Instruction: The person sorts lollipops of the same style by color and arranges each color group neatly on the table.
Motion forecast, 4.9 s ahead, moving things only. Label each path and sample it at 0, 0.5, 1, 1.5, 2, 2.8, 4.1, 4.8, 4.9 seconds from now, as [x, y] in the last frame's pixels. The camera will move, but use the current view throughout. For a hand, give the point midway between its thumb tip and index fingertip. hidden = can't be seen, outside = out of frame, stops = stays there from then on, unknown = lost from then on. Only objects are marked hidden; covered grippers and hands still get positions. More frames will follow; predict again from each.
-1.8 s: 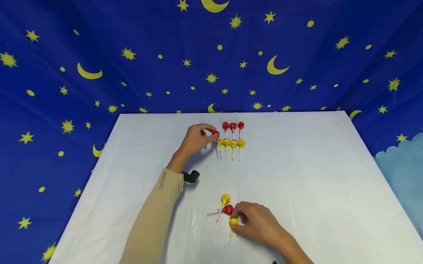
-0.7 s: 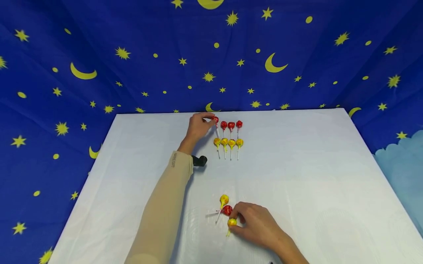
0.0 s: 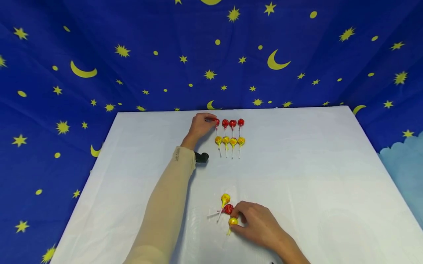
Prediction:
left hand: [215, 120] [216, 121] [214, 121] [206, 125] [204, 138] [212, 172] [224, 200] stops

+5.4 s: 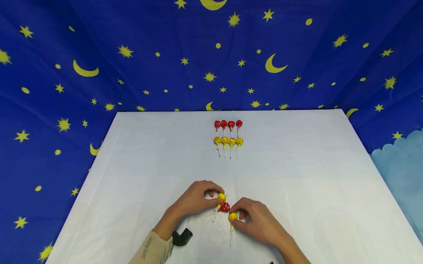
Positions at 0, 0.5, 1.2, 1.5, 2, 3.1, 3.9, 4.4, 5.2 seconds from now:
yellow lollipop: [233, 218] [238, 204] [248, 166] [248, 155] [247, 143] stops
right hand: [229, 218] [236, 205] [247, 166] [246, 154] [245, 141] [245, 138] [245, 139] [247, 137] [243, 150]

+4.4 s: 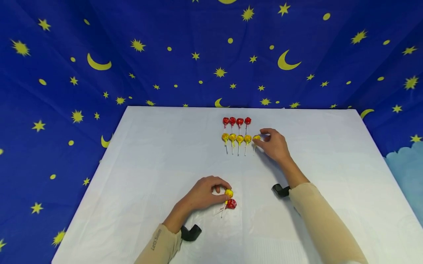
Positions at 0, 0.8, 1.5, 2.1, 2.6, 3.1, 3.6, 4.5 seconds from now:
right hand: [256, 135] [251, 148] [246, 168] [235, 190] [232, 203] stops

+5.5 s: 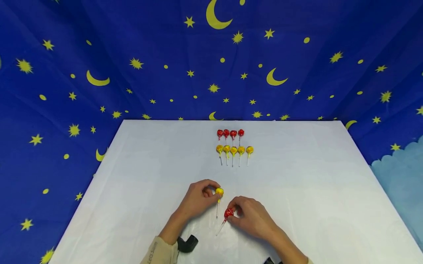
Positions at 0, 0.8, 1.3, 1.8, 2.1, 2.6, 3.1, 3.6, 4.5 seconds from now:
yellow lollipop: [219, 194] [212, 172] [209, 160] [211, 153] stops
red lollipop: [229, 213] [228, 214] [228, 214] [229, 214] [229, 213] [229, 213] [228, 214] [229, 214] [234, 204]
left hand: [219, 193] [211, 170] [208, 159] [210, 151] stops
right hand: [227, 215] [227, 215] [227, 216] [227, 216] [227, 216] [227, 215] [227, 215] [227, 215] [233, 205]

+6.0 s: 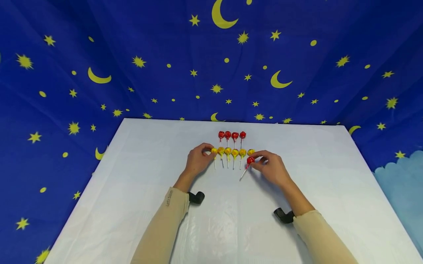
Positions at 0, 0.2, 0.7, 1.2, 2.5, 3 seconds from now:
red lollipop: [250, 162] [250, 158] [250, 147] [249, 139] [248, 136] [249, 136]
right hand: [250, 161] [249, 157] [249, 146] [249, 138] [248, 133] [250, 132]

